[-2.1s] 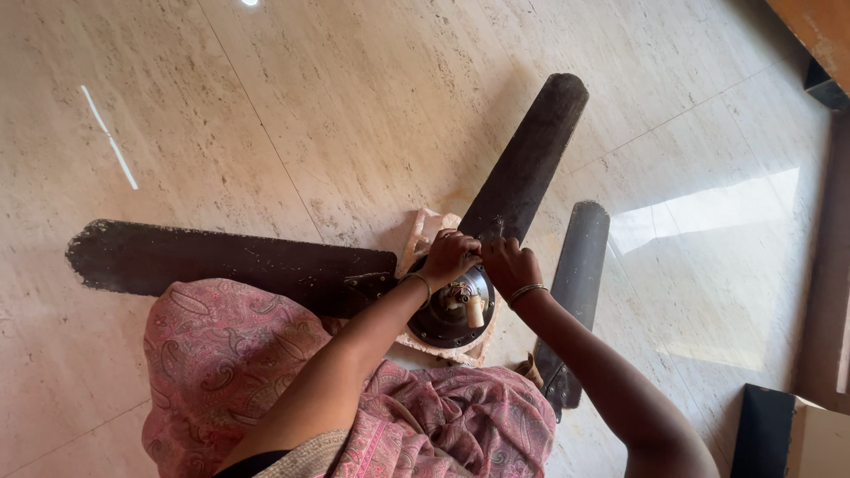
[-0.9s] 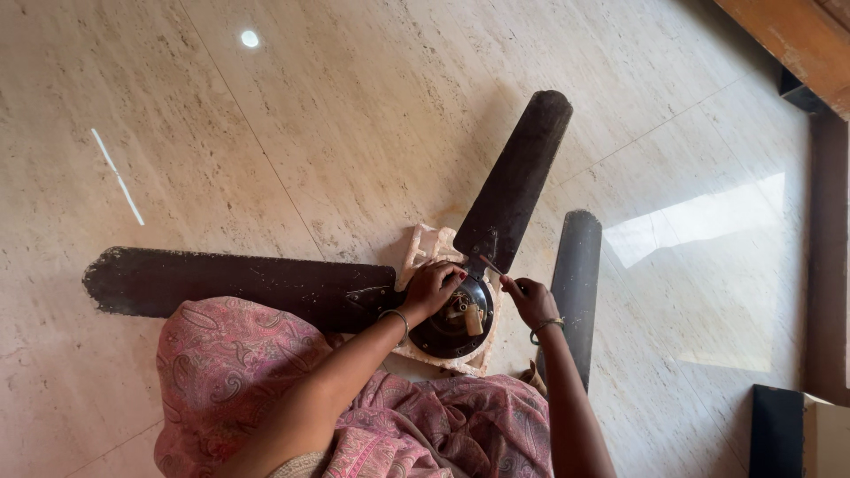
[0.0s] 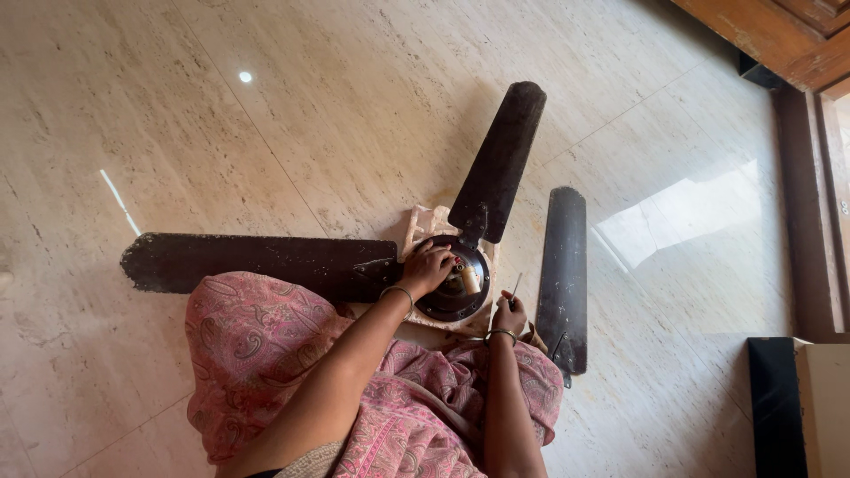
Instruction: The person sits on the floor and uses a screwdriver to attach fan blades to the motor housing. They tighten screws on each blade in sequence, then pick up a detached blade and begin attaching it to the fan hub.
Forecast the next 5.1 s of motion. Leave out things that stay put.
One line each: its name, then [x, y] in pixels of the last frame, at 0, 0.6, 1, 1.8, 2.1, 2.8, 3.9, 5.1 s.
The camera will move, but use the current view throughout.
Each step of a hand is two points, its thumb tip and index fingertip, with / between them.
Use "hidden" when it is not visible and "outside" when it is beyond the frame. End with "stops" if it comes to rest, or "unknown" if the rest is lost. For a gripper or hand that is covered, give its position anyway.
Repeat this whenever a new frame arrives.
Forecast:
dark brown ceiling fan with two blades: [448, 279] [448, 280] [447, 281] [443, 274] [438, 274] [444, 294] [429, 296] [429, 296]
square foam packing base: [448, 272] [446, 274] [446, 274] [439, 272] [432, 270] [445, 276] [426, 278] [426, 278]
black-handled screwdriver: [513, 297] [504, 295] [503, 296] [499, 296] [494, 304] [501, 297] [523, 332] [494, 334]
left hand: [455, 261]/[450, 257] [450, 259]/[443, 265] [446, 262]/[440, 264] [436, 236]/[422, 214] [424, 236]/[409, 218] [412, 321]/[409, 289] [419, 378]/[417, 370] [415, 382]/[409, 373]
right hand: [504, 294]/[504, 290] [492, 292]/[490, 282] [491, 295]/[489, 282] [490, 293]/[486, 286] [486, 297]/[479, 287] [488, 300]/[487, 282] [506, 326]/[505, 320] [477, 341]/[486, 342]

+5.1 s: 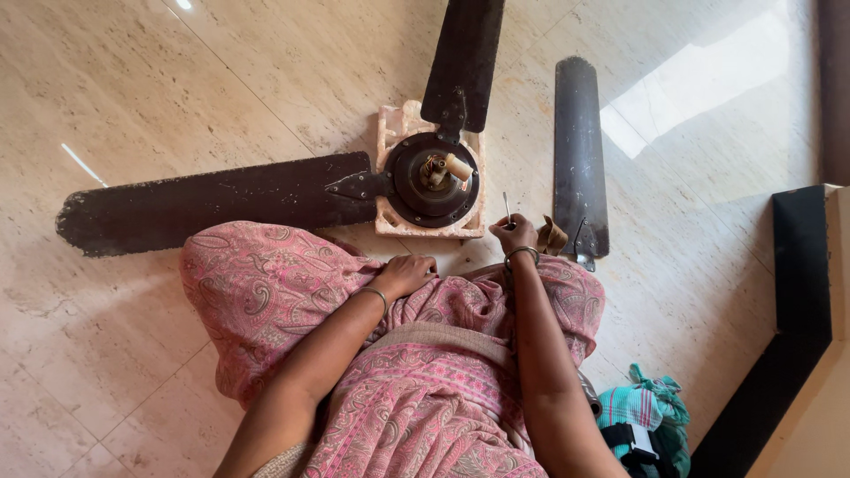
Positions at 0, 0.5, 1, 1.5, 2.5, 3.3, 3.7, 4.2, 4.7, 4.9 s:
black-handled screwdriver: [509, 219] [516, 201] [505, 116] [504, 107] [459, 131] [461, 130] [460, 126] [461, 130] [485, 122] [488, 131]
left hand: [434, 275]/[427, 269] [448, 253]/[442, 254] [438, 233]/[437, 239] stops
right hand: [491, 228]/[500, 228] [501, 203]/[500, 200] [487, 117]/[491, 116] [484, 116]/[488, 111] [459, 140]/[457, 136] [458, 142]/[458, 137] [450, 140]/[458, 136] [455, 137]/[457, 137] [477, 125]/[481, 115] [491, 140]/[485, 132]

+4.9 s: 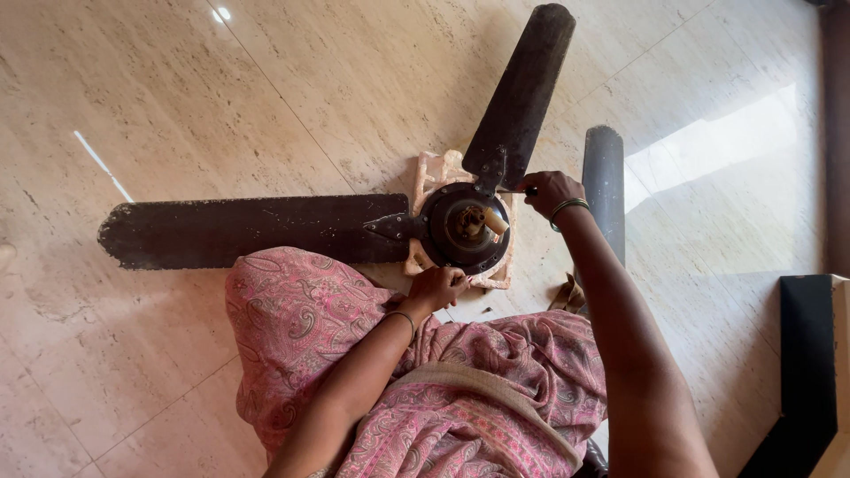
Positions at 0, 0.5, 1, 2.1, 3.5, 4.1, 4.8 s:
black-handled screwdriver: [526, 191] [515, 192] [513, 191] [510, 192] [509, 183] stops
right hand: [528, 200]/[522, 192] [519, 196]/[514, 189] [518, 193]/[510, 187] [521, 186]/[510, 190] [517, 186]/[516, 188] [507, 189]/[505, 179] [509, 189]/[518, 186]

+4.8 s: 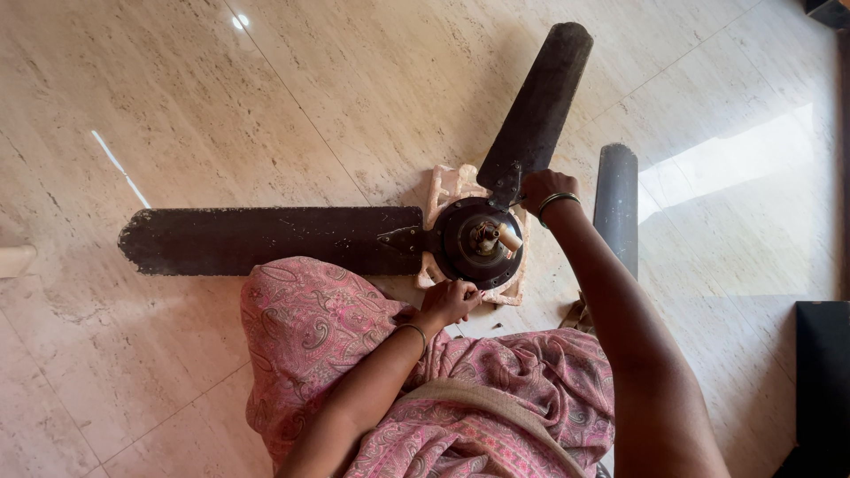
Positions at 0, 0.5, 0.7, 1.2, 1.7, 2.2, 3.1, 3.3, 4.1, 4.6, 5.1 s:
right hand: [524, 203]/[532, 201] [518, 206]/[533, 199] [513, 208]/[527, 200] [522, 195]/[518, 186] [530, 192]/[528, 189] [520, 200]/[522, 191] [521, 200]/[522, 189] [512, 192]/[523, 195] [515, 195]/[531, 199] [515, 195]/[528, 199] [520, 201]/[523, 202]

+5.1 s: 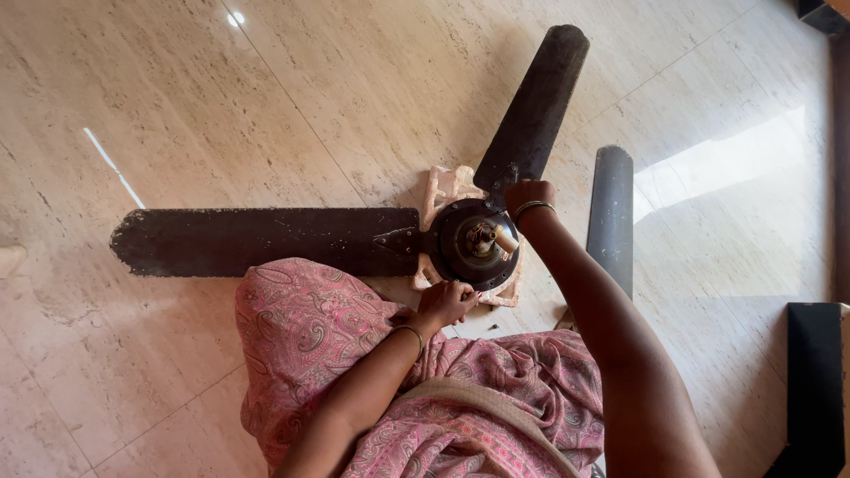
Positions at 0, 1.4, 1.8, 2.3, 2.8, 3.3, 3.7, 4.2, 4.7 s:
black-handled screwdriver: [506, 208] hidden hidden hidden hidden hidden [537, 254] [535, 301] [520, 296]
left hand: [478, 294]/[471, 306] [482, 292]/[475, 310] [482, 290]/[476, 308] [482, 293]/[476, 311] [479, 296]/[470, 315] [476, 296]/[469, 314] [463, 291]/[460, 300] [419, 289]/[406, 275] [415, 287]/[410, 263]
right hand: [519, 202]/[522, 202] [504, 210]/[504, 207] [502, 208]/[505, 202] [493, 209]/[498, 202] [494, 208]/[501, 202] [498, 209]/[501, 202] [522, 249]/[527, 243] [495, 306]/[520, 298] [487, 305]/[511, 287]

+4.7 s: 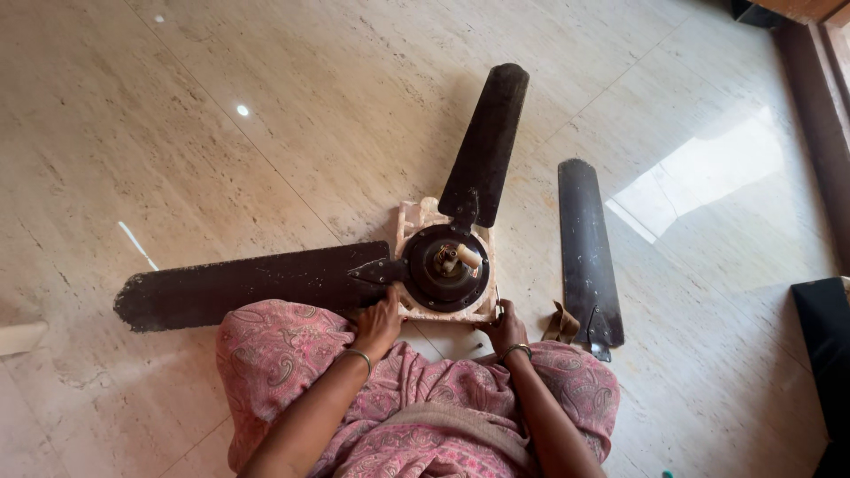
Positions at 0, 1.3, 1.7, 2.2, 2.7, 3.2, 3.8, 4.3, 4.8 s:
black-handled screwdriver: [498, 308] [458, 318] stops
dark fan blade with metal bracket: [587, 254] [587, 254] [587, 254] [585, 251] [587, 253] [590, 248] [598, 265] [638, 302] [598, 292]
left hand: [399, 313]/[391, 291] [404, 318]/[395, 293] [403, 320]/[394, 288] [404, 320]/[394, 292] [406, 318]/[392, 291] [403, 317]/[393, 286] [403, 318]/[397, 284] [486, 343]/[485, 331] [515, 330]/[512, 319]
right hand: [478, 324]/[500, 303] [465, 321]/[501, 295] [484, 307]/[511, 288] [594, 334]/[632, 348] [612, 327]/[611, 342] [615, 308]/[612, 315] [582, 318]/[577, 323] [537, 325]/[536, 322] [522, 320]/[516, 317]

